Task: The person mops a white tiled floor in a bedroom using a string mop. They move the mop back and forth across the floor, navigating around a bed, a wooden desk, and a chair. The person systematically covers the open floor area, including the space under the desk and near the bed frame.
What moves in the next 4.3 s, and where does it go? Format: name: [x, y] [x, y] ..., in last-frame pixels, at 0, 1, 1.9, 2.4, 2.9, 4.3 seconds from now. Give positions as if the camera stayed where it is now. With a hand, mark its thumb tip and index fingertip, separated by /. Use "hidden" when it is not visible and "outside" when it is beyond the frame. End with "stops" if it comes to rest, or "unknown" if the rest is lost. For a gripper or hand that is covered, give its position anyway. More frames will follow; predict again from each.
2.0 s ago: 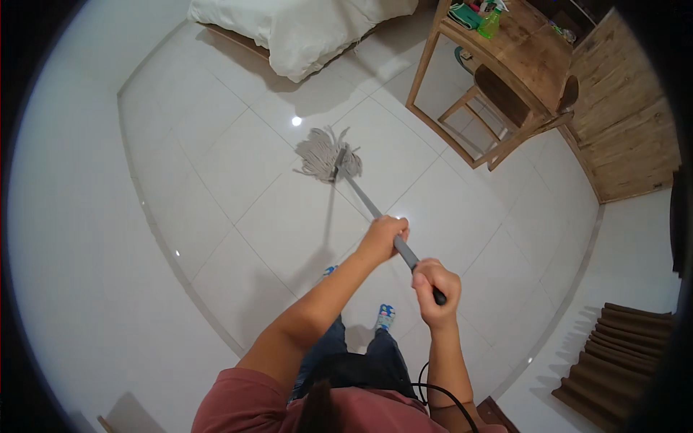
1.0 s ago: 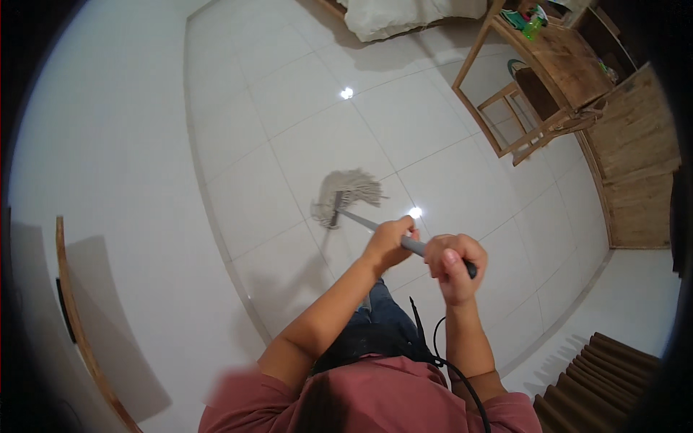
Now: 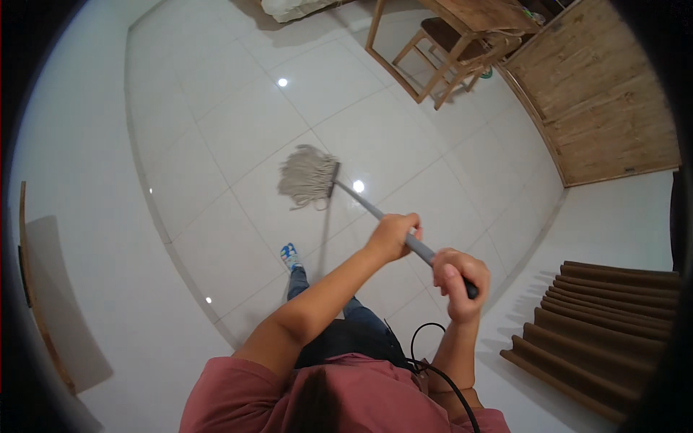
string mop with grey handle: [363, 202] [264, 304] [299, 289] [269, 193] [351, 221] [467, 378]
left hand: [416, 231]/[413, 230] [320, 293]/[316, 292] [363, 315]/[356, 314] [306, 207]/[305, 205] [408, 244]/[409, 241] [461, 387]/[462, 384]
right hand: [447, 265]/[445, 283] [335, 347]/[342, 353] [361, 393]/[367, 395] [309, 232]/[306, 240] [451, 271]/[445, 283] [488, 426]/[483, 428]

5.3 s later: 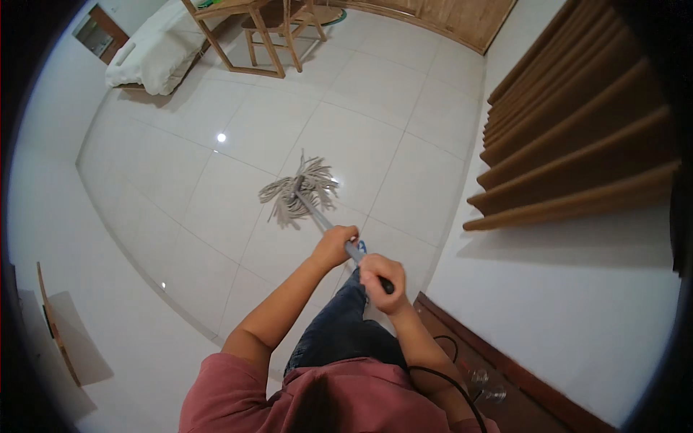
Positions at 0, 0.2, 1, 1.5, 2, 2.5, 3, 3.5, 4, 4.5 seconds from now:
string mop with grey handle: [318, 216] [308, 183] [367, 110] [278, 132] [369, 72] [376, 85] [321, 214] [320, 234] [391, 91] [356, 115]
left hand: [356, 244]/[356, 240] [352, 204]/[351, 201] [433, 130]/[430, 128] [319, 141]/[313, 143] [426, 73]/[420, 79] [434, 76]/[430, 84] [359, 175]/[356, 192] [347, 200]/[346, 209] [442, 78]/[437, 83] [399, 105]/[394, 109]
right hand: [371, 271]/[370, 277] [372, 210]/[370, 214] [469, 76]/[469, 94] [331, 116]/[335, 118] [448, 34]/[455, 43] [464, 34]/[467, 45] [391, 122]/[401, 131] [365, 167]/[377, 174] [466, 34]/[474, 43] [423, 60]/[424, 66]

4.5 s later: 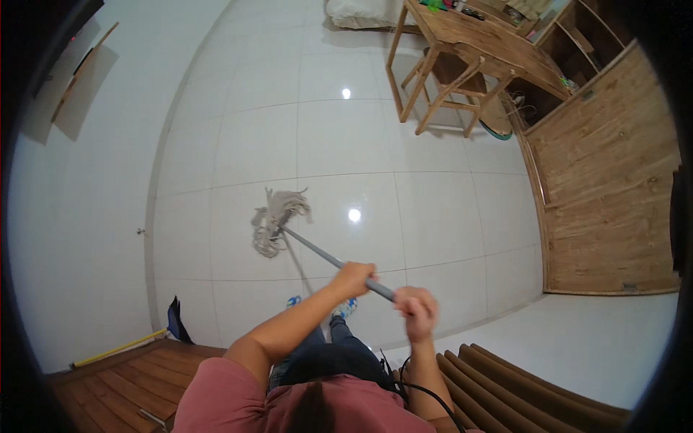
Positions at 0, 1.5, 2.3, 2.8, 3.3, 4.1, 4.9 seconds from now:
string mop with grey handle: [316, 250] [303, 166] [447, 191] [450, 222] [267, 280] [345, 249] [217, 186]
left hand: [376, 279]/[370, 276] [356, 192]/[353, 193] [490, 216]/[484, 217] [490, 240]/[487, 240] [323, 275]/[318, 277] [415, 256]/[405, 261] [274, 191]/[268, 197]
right hand: [409, 299]/[402, 303] [369, 177]/[377, 193] [524, 222]/[524, 235] [537, 242]/[538, 257] [333, 302]/[347, 309] [410, 286]/[418, 302] [249, 182]/[262, 196]

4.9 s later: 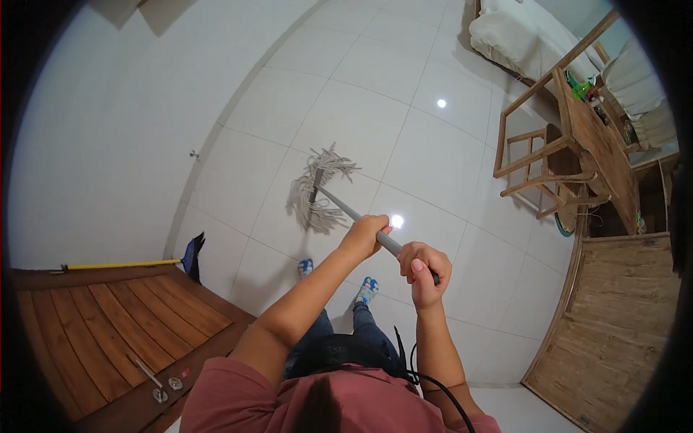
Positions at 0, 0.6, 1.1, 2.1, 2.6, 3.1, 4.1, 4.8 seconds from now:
string mop with grey handle: [343, 207] [301, 181] [185, 193] [273, 92] [273, 67] [345, 61] [227, 58] [160, 150]
left hand: [390, 228]/[382, 231] [381, 194]/[373, 199] [236, 186]/[233, 189] [326, 128]/[319, 129] [318, 100]/[316, 103] [374, 110]/[373, 108] [272, 62]/[267, 66] [214, 139]/[211, 143]
right hand: [415, 261]/[416, 275] [407, 183]/[412, 207] [219, 164]/[223, 178] [307, 80]/[311, 101] [301, 61]/[299, 70] [350, 45]/[340, 58] [256, 25]/[258, 34] [207, 74]/[212, 85]

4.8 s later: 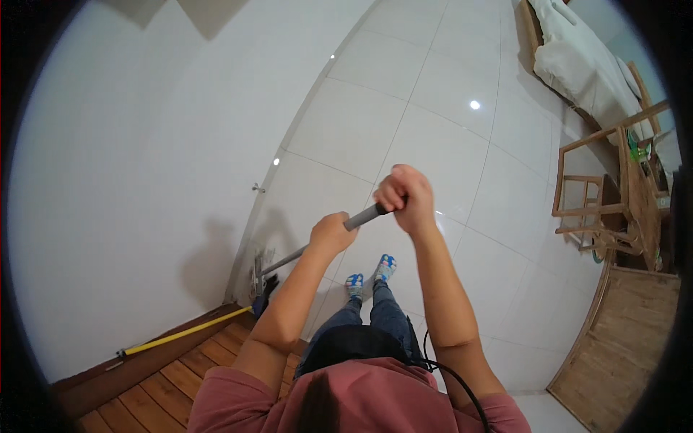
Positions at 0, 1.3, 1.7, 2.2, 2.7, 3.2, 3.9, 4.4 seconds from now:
string mop with grey handle: [290, 258] [313, 199] [399, 265] [495, 338] [384, 340] [415, 353] [518, 372] [489, 305]
left hand: [357, 226]/[347, 228] [350, 227]/[342, 225] [452, 287]/[448, 281] [529, 353]/[520, 351] [425, 331]/[417, 329] [447, 344]/[440, 343] [524, 376]/[520, 375] [484, 302]/[480, 299]
right hand: [398, 170]/[407, 191] [351, 255]/[348, 264] [487, 327]/[475, 338] [557, 399]/[547, 408] [464, 379]/[455, 383] [488, 387]/[479, 394] [549, 415]/[542, 417] [515, 342]/[510, 344]

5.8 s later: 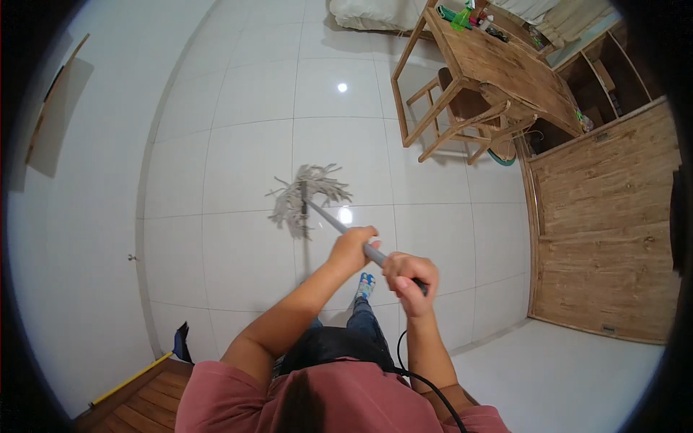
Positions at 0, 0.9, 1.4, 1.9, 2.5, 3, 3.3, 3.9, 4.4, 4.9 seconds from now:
string mop with grey handle: [329, 219] [451, 233] [420, 281] [358, 313] [505, 304] [517, 314] [464, 353] [447, 361] [550, 309] [552, 295]
left hand: [378, 243]/[373, 238] [480, 244]/[474, 249] [453, 277]/[447, 280] [386, 296]/[379, 300] [522, 303]/[516, 304] [525, 310]/[518, 313] [482, 336]/[471, 340] [463, 341]/[455, 344] [550, 317]/[547, 315] [544, 303]/[542, 303]
right hand: [396, 277]/[405, 287] [507, 277]/[514, 283] [494, 330]/[495, 332] [430, 329]/[430, 335] [559, 335]/[555, 339] [555, 348]/[554, 350] [521, 380]/[520, 376] [500, 382]/[502, 381] [569, 339]/[571, 340] [570, 331]/[572, 331]

